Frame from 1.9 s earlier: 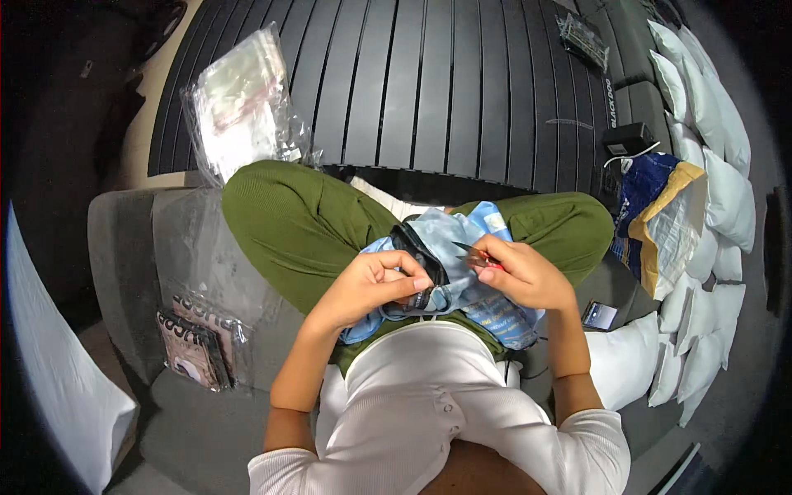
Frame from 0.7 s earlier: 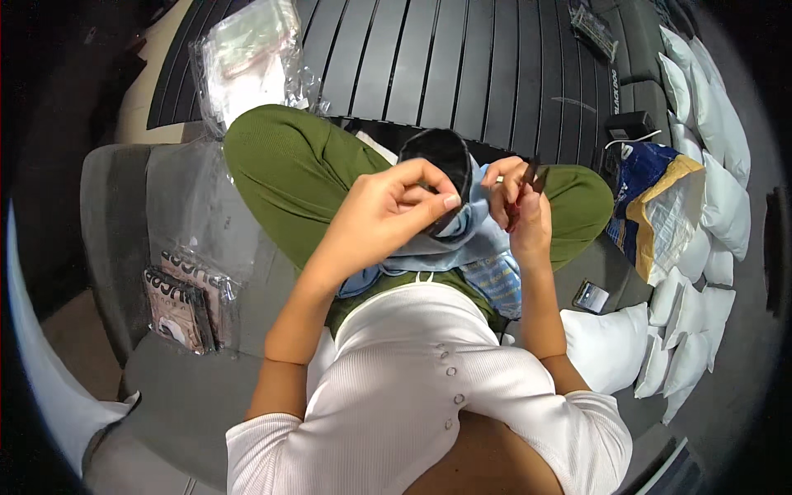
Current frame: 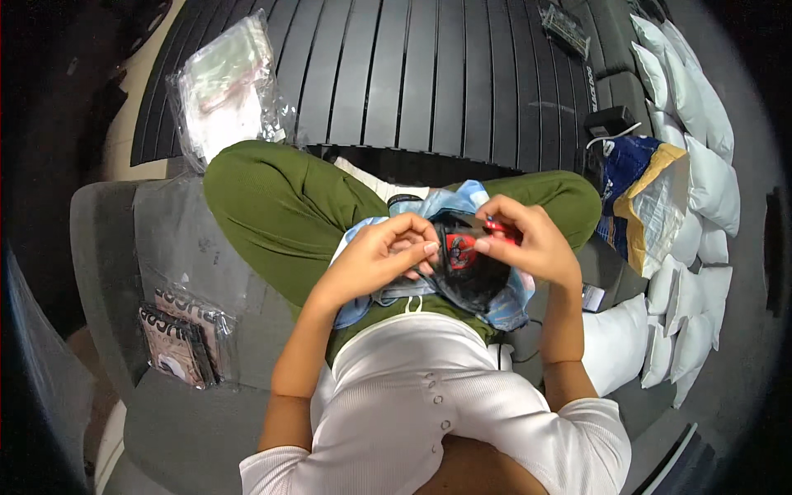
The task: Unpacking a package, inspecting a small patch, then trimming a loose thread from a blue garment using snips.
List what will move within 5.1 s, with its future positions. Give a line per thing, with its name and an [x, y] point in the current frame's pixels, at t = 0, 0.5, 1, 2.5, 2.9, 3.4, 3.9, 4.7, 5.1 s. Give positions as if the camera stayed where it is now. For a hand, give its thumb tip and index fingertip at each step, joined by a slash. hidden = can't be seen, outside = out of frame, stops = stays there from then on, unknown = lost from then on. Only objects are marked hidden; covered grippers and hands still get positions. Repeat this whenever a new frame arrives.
blue tie-dye garment with black collar: [439, 266] [426, 250] [448, 229] [453, 237] [451, 235] [449, 238] [449, 238] [450, 247] [449, 247]
red thread snips: [493, 228] [517, 203] [536, 237] [539, 217] [534, 222] [538, 222] [535, 222] [489, 235] [478, 245]
left hand: [434, 252]/[434, 247] [491, 300]/[487, 287] [462, 227]/[471, 240] [463, 225]/[456, 230] [467, 242]/[473, 237] [470, 249]/[478, 237] [471, 241]/[472, 237] [454, 210]/[457, 212] [461, 222]/[462, 224]
right hand: [482, 243]/[490, 224] [510, 207]/[514, 210] [481, 245]/[528, 241] [483, 220]/[519, 219] [480, 227]/[517, 225] [483, 225]/[520, 226] [482, 222]/[518, 223] [480, 245]/[498, 256] [478, 248]/[495, 257]

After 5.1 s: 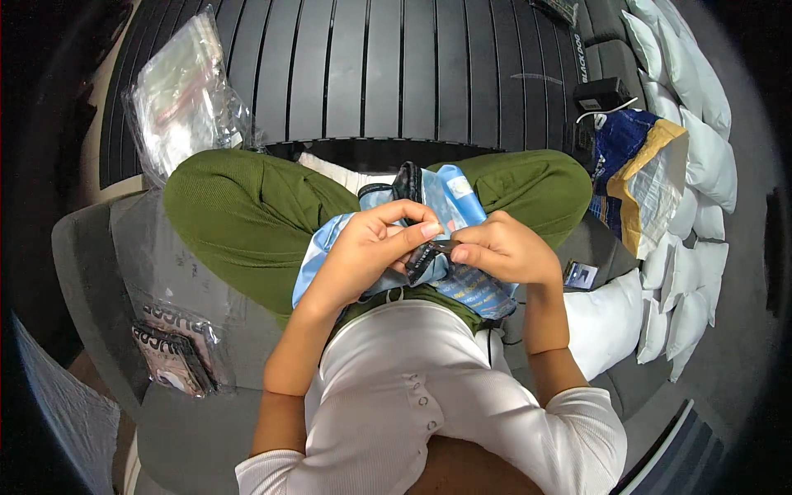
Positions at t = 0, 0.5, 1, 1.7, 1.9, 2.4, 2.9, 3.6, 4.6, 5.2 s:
red thread snips: [454, 249] [448, 247] [443, 256] [482, 251] [511, 218] [490, 206] [501, 187] [485, 229] [473, 226] [479, 227]
left hand: [432, 228]/[434, 228] [438, 229]/[439, 232] [440, 237]/[441, 242] [437, 227]/[439, 235] [432, 227]/[434, 235] [391, 185]/[400, 182] [415, 212]/[418, 237] [415, 210]/[423, 235] [419, 214]/[419, 215] [407, 199]/[418, 221]
right hand: [453, 255]/[474, 259] [444, 263]/[464, 258] [439, 272]/[456, 267] [467, 278]/[462, 253] [483, 255]/[471, 216] [454, 230]/[457, 217] [470, 196]/[468, 190] [442, 227]/[448, 215] [447, 213]/[448, 202] [438, 213]/[442, 200]

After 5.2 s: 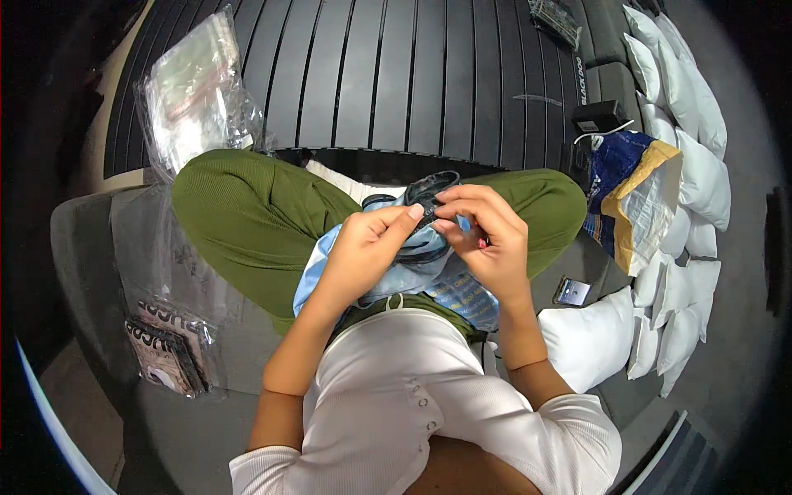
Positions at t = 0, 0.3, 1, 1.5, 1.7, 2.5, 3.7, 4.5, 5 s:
red thread snips: [480, 239] [475, 231] [495, 218] [496, 222] [499, 226] [493, 225] hidden [458, 244] [457, 241]
left hand: [414, 209]/[422, 231] [414, 214]/[425, 229] [418, 222]/[419, 240] [434, 230]/[437, 211] [437, 233]/[432, 226] [446, 254]/[452, 248] [410, 214]/[409, 205] [417, 225]/[418, 222] [421, 229]/[421, 227]
right hand: [442, 224]/[447, 212] [449, 217]/[450, 214] [469, 207]/[467, 213] [467, 214]/[465, 218] [469, 218]/[464, 220] [465, 218]/[462, 220] [471, 236]/[479, 221] [439, 254]/[467, 252] [440, 255]/[470, 252]

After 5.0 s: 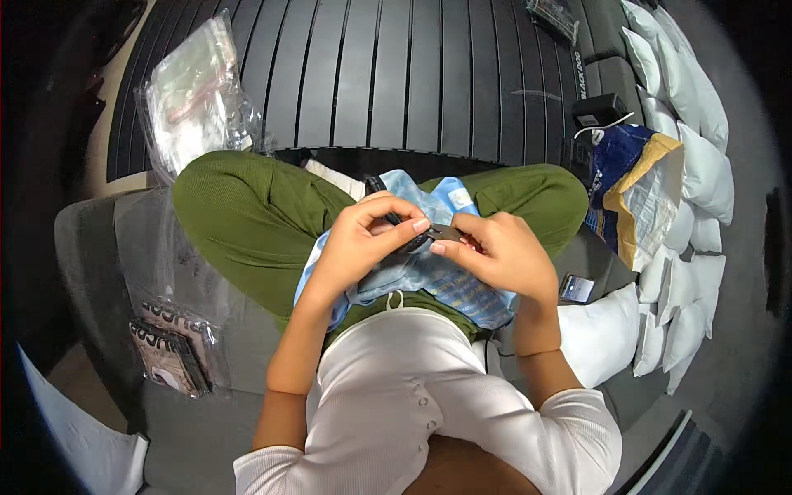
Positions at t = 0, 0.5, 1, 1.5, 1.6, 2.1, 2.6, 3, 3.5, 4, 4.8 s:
red thread snips: [455, 236] [452, 237] [453, 239] [449, 253] [442, 258] [441, 241] [489, 206] [481, 223] [515, 195] [459, 217] [496, 221]
left hand: [418, 225]/[419, 224] [426, 234]/[428, 229] [432, 233]/[432, 225] [398, 196]/[401, 194] [367, 181]/[364, 172] [406, 230]/[403, 218] [411, 225]/[403, 242] [413, 244]/[391, 269] [391, 248]/[356, 267] [425, 225]/[400, 260] [426, 241]/[431, 233]
right hand: [438, 251]/[469, 247] [437, 256]/[465, 244] [438, 257]/[461, 248] [439, 282]/[451, 251] [433, 287]/[437, 253] [439, 248]/[436, 234] [466, 211]/[461, 193] [448, 245]/[452, 232] [493, 209]/[497, 207] [434, 240]/[432, 226] [467, 247]/[454, 205]

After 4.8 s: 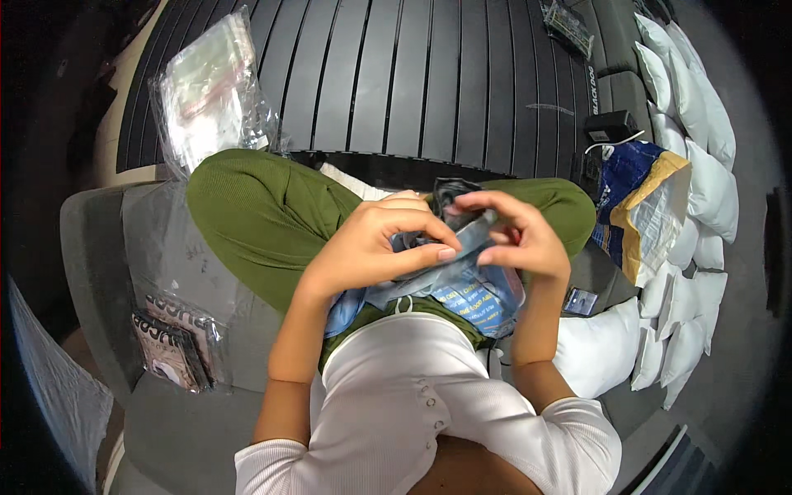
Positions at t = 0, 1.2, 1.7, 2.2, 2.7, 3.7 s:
blue tie-dye garment with black collar: [431, 275] [448, 265] [439, 262] [424, 260] [427, 244] [406, 271]
red thread snips: [510, 235] [553, 187] [523, 159] [499, 140] [479, 125] [485, 124]
left hand: [442, 252]/[446, 244] [436, 285]/[401, 299] [402, 182]/[429, 200] [429, 214]/[432, 191] [391, 191]/[376, 139] [279, 334]/[200, 203]
right hand: [480, 258]/[469, 217] [539, 181]/[527, 177] [471, 223]/[464, 207] [435, 212]/[438, 210] [479, 136]/[488, 120] [502, 156]/[472, 156]

